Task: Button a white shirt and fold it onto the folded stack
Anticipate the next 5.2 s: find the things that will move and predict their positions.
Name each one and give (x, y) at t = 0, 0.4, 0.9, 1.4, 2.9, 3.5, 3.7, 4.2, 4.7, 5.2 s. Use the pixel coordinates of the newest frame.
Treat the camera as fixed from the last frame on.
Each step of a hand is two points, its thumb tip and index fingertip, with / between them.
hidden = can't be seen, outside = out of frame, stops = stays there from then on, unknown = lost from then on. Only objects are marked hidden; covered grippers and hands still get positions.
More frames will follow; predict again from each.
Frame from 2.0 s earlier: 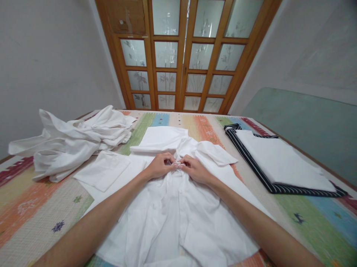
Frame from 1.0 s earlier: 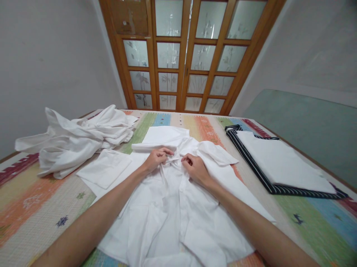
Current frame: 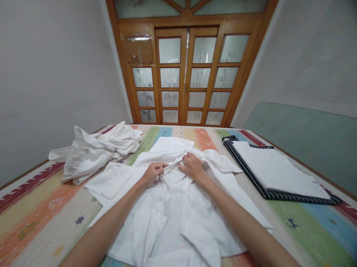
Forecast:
white button-up shirt: (176, 202) (176, 200) (180, 198) (178, 195) (173, 197) (174, 195) stops
left hand: (163, 172)/(162, 177) (160, 168)/(159, 174) (180, 165)/(179, 160) (179, 162)/(181, 162) (172, 157)/(172, 159) (170, 151)/(167, 157) (170, 150)/(168, 157) (178, 151)/(176, 153) (185, 162)/(185, 157) (184, 154)/(184, 157)
right hand: (181, 164)/(182, 162) (184, 162)/(180, 162) (182, 160)/(180, 161) (182, 162)/(180, 162) (175, 165)/(177, 170) (187, 153)/(188, 151) (189, 151)/(187, 151) (188, 153)/(188, 157) stops

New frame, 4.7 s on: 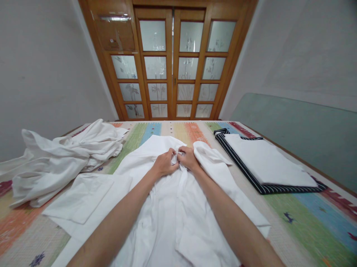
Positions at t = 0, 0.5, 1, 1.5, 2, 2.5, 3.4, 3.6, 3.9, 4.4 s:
left hand: (177, 163)/(176, 156) (175, 154)/(175, 156) (171, 151)/(171, 154) (171, 152)/(168, 155) (169, 153)/(167, 156) (171, 153)/(167, 155) (170, 153)/(168, 156) (170, 154)/(168, 156) stops
right hand: (178, 155)/(178, 155) (177, 154)/(180, 156) (173, 155)/(172, 157) (171, 154)/(169, 156) (172, 155)/(171, 159) unknown

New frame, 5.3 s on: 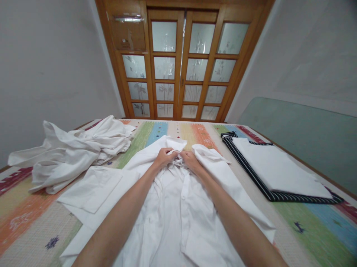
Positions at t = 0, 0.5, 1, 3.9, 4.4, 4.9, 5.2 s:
white button-up shirt: (172, 200) (172, 200) (172, 200) hidden (91, 154) (84, 156) (82, 158)

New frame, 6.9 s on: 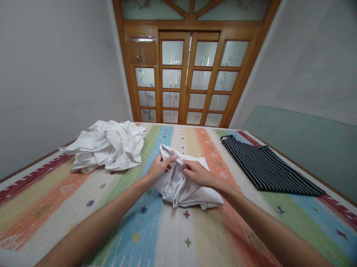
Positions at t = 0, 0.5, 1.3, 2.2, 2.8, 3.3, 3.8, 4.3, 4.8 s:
white collared shirt: (187, 183) (185, 176) (178, 188) (176, 157) (178, 174) (172, 173) (178, 173) (180, 176) (181, 169)
left hand: (176, 157)/(172, 157) (152, 151)/(153, 150) (159, 179)/(156, 175) (153, 181)/(158, 181) (165, 168)/(168, 163) (143, 140)/(144, 148) (143, 156)/(141, 165) (187, 173)/(181, 167) (141, 130)/(146, 136)
right hand: (185, 171)/(184, 173) (208, 155)/(209, 158) (186, 191)/(184, 185) (204, 181)/(200, 186) (189, 165)/(185, 151) (189, 166)/(191, 153) (217, 142)/(213, 140) (195, 148)/(198, 144) (226, 148)/(220, 142)

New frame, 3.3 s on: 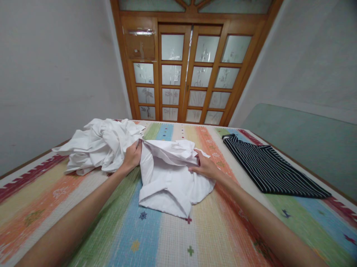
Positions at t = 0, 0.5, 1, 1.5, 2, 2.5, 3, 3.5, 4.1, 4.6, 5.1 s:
white collared shirt: (173, 175) (179, 176) (181, 179) (181, 171) (190, 170) (188, 168) stops
left hand: (141, 140)/(142, 149) (142, 158)/(139, 167) (188, 175)/(182, 168) (139, 129)/(144, 136) (170, 157)/(170, 152) (189, 191)/(188, 190) (182, 182)/(175, 187) (182, 183)/(186, 181) (187, 180)/(187, 185) (187, 182)/(187, 186) (184, 180)/(183, 184)
right hand: (190, 167)/(192, 153) (220, 143)/(215, 140) (196, 149)/(200, 145) (229, 149)/(222, 142) (211, 167)/(208, 158) (205, 168)/(202, 168) (194, 172)/(194, 173) (192, 185)/(188, 184) (192, 184)/(189, 185) (192, 188)/(187, 189) (194, 191)/(191, 192)

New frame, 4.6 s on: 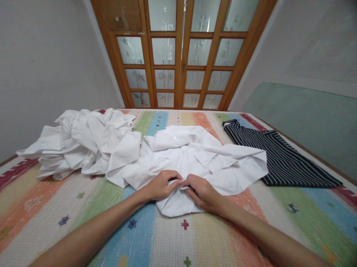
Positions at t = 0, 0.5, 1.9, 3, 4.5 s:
white collared shirt: (184, 165) (184, 165) (184, 175) (183, 175) (182, 178)
left hand: (182, 182)/(183, 186) (179, 181)/(178, 185) (171, 177)/(177, 178) (181, 174)/(179, 179) (161, 197)/(157, 193)
right hand: (188, 189)/(183, 190) (190, 193)/(188, 195) (187, 181)/(186, 179) (186, 177)/(186, 179) (187, 181)/(188, 177)

